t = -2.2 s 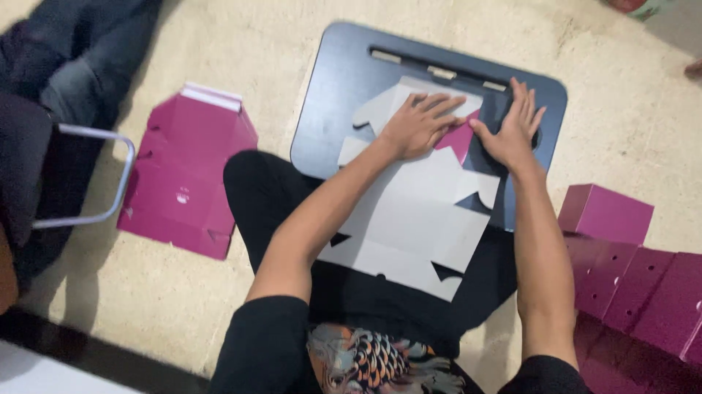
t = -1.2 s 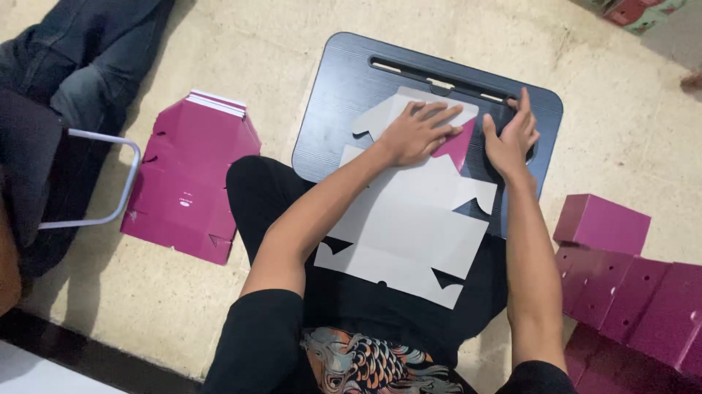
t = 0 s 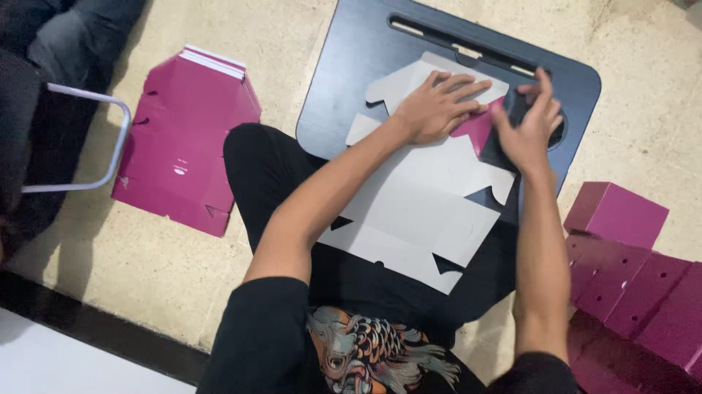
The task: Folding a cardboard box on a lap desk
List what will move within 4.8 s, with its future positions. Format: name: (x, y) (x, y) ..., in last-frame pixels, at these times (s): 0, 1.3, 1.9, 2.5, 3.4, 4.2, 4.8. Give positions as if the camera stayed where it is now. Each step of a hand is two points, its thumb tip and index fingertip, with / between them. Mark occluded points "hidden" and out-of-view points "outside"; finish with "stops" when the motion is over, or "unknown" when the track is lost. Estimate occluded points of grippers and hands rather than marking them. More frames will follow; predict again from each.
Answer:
magenta and white cardboard box blank: (422, 175) (423, 173) (426, 173) (427, 172) (428, 163) (431, 155) (429, 167)
left hand: (469, 119)/(488, 104) (473, 117)/(479, 108) (472, 110)/(478, 106) (476, 110)/(488, 99) (471, 111)/(485, 100) (472, 104)/(483, 100) (479, 118)/(496, 84)
right hand: (493, 107)/(542, 69) (503, 91)/(582, 51) (483, 141)/(545, 88) (499, 106)/(552, 74) (510, 94)/(544, 86) (480, 123)/(540, 85) (477, 210)/(489, 185)

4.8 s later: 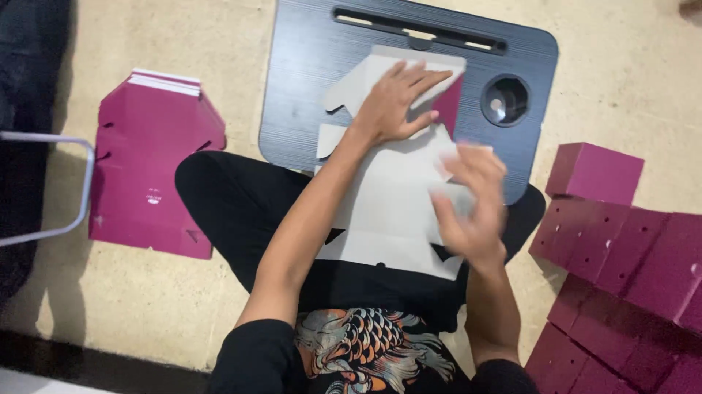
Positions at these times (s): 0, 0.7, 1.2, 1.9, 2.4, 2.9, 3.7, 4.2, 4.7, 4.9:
left hand: (437, 108)/(448, 71) (431, 103)/(433, 83) (368, 96)/(339, 60) (387, 83)/(380, 85) (371, 93)/(386, 73) (373, 109)/(388, 70) (377, 118)/(389, 76) (382, 94)/(378, 72) (379, 112)/(388, 67) (387, 93)/(378, 63)

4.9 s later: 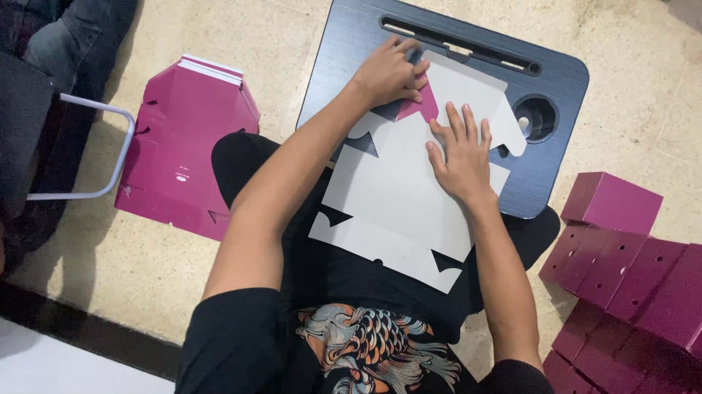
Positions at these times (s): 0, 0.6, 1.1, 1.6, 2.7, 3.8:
magenta and white cardboard box blank: (412, 169) (415, 166) (437, 148) (437, 152) (427, 152) (428, 151)
left hand: (422, 100)/(417, 71) (418, 114)/(429, 75) (421, 75)/(419, 59) (387, 90)/(398, 87) (451, 160)/(459, 146) (455, 164)/(465, 147)
right hand: (430, 145)/(431, 125) (477, 133)/(506, 112) (531, 114)/(560, 94) (522, 135)/(509, 135) unknown

